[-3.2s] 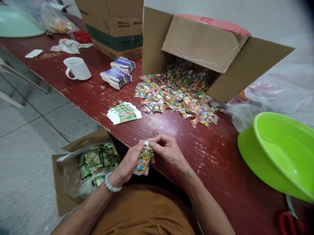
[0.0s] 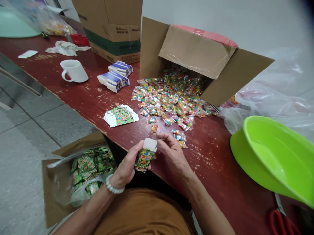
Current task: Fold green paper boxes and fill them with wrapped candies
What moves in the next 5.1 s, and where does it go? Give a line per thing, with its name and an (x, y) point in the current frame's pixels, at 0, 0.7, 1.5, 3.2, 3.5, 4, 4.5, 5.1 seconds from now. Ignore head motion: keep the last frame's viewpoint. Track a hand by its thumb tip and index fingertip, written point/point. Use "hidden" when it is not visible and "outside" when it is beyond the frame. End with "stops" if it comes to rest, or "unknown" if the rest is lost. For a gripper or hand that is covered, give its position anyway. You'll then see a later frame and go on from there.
green paper candy box: (145, 157) (143, 160) (132, 163) hidden hidden hidden hidden hidden
green paper candy box: hidden hidden hidden (137, 166) (137, 162) (146, 155) (145, 167) (141, 167)
left hand: (147, 143)/(153, 146) (141, 138)/(154, 141) (131, 143)/(139, 143) (139, 178)/(154, 164) (143, 172)/(148, 173) (148, 156)/(143, 142) (146, 159)/(144, 155) (143, 147)/(153, 148)

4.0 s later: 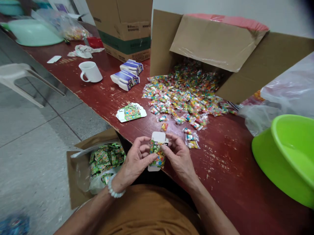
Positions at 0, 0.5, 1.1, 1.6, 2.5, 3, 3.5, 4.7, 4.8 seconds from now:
green paper candy box: (157, 153) (155, 165) (152, 165) (154, 162) (154, 165) (149, 182) (128, 164) (146, 163) (146, 163)
orange-yellow wrapped candy: (164, 127) (164, 127) (164, 127) (164, 127) (164, 127) (165, 123) (151, 143) hidden hidden
left hand: (159, 154)/(153, 140) (157, 157)/(155, 154) (153, 145)/(163, 146) (154, 143)/(165, 147) (156, 142)/(167, 147) (154, 170)/(154, 167) (133, 168)/(138, 163) (147, 140)/(155, 139) (147, 140)/(158, 140)
right hand: (162, 145)/(164, 137) (163, 150)/(165, 149) (161, 151)/(160, 156) (159, 148)/(161, 152) (159, 155)/(160, 158) (163, 125)/(166, 121) (153, 139)/(156, 138) (154, 152)/(148, 150) (153, 153)/(148, 153)

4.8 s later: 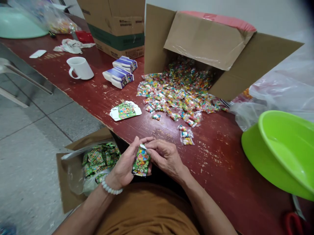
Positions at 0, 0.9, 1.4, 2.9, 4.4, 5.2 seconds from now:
green paper candy box: hidden hidden hidden (142, 165) (149, 150) (153, 161)
left hand: (142, 138)/(153, 138) (146, 145)/(154, 141) (143, 145)/(146, 143) (147, 172)/(158, 172) (153, 150)/(141, 135) (155, 152)/(155, 150)
right hand: (149, 151)/(144, 151) (144, 160)/(144, 152) (139, 170)/(139, 149) (148, 150)/(145, 144) (153, 147)/(150, 145) (156, 143)/(160, 136)

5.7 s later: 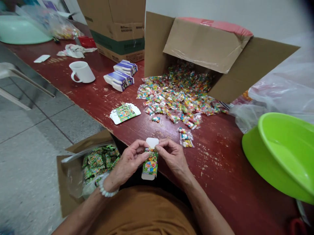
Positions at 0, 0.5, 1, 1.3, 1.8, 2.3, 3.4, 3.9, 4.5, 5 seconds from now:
green paper candy box: (150, 162) (149, 165) (150, 160) (148, 162) (152, 151) (146, 146) (152, 160) (152, 163) stops
left hand: (152, 153)/(149, 149) (148, 148)/(156, 148) (151, 144)/(160, 145) (149, 144)/(158, 143) (154, 146)/(149, 141) (148, 153)/(148, 149) (155, 144)/(161, 154) (153, 143)/(164, 146) (152, 141)/(159, 147) (151, 140)/(162, 142)
right hand: (155, 147)/(157, 150) (156, 149)/(156, 150) (154, 145)/(155, 149) (155, 151)/(152, 154) (187, 129)/(191, 128) (186, 127)/(187, 129) (162, 151)/(163, 141) (160, 152)/(158, 155) (156, 151)/(165, 142) (156, 152)/(154, 150)

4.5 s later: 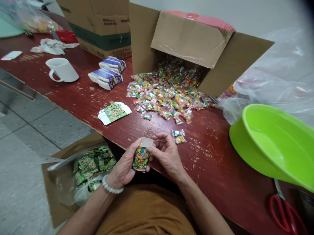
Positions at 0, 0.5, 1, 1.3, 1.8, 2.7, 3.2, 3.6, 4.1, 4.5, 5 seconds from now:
green paper candy box: (141, 158) (142, 160) (142, 157) (141, 157) (143, 158) (144, 160) (142, 157) (125, 168) hidden hidden hidden
left hand: (143, 139)/(150, 145) (142, 138)/(153, 139) (140, 137)/(151, 136) (138, 137)/(149, 135) (142, 140)/(150, 136) (143, 139)/(156, 144) (138, 137)/(150, 137) (126, 155)/(131, 148) (113, 120)/(107, 110) (117, 118)/(110, 111) (116, 120)/(112, 119)
right hand: (147, 148)/(156, 139) (147, 149)/(145, 148) (146, 149)/(147, 140) (146, 148)/(153, 143) (149, 146)/(150, 148) (148, 146)/(148, 150) (138, 169)/(143, 141) (126, 178)/(128, 146) (139, 154)/(137, 144) (140, 153)/(137, 144) (141, 152)/(138, 144)

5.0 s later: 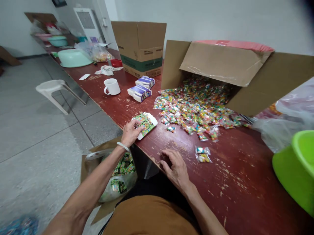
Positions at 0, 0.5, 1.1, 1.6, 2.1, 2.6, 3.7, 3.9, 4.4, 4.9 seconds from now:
green paper candy box: hidden (168, 152) (167, 155) (170, 156) (169, 161) (174, 166) (173, 161) (175, 159) (180, 158) (177, 168)
left hand: (145, 127)/(142, 126) (165, 151)/(158, 151) (172, 153)/(175, 155) (161, 137)/(156, 131) (180, 174)/(169, 179) (188, 187)/(176, 184) (188, 179)/(181, 174) (190, 176)/(183, 173) (182, 163)/(174, 151) (180, 163)/(175, 154)
right hand: (164, 161)/(162, 153) (174, 147)/(171, 147) (173, 152)/(174, 151) (180, 153)/(182, 156) (177, 161)/(179, 164) (180, 171)/(178, 154) (177, 166)/(180, 149) (179, 157)/(178, 162) (183, 155)/(188, 147) (184, 155)/(180, 156)

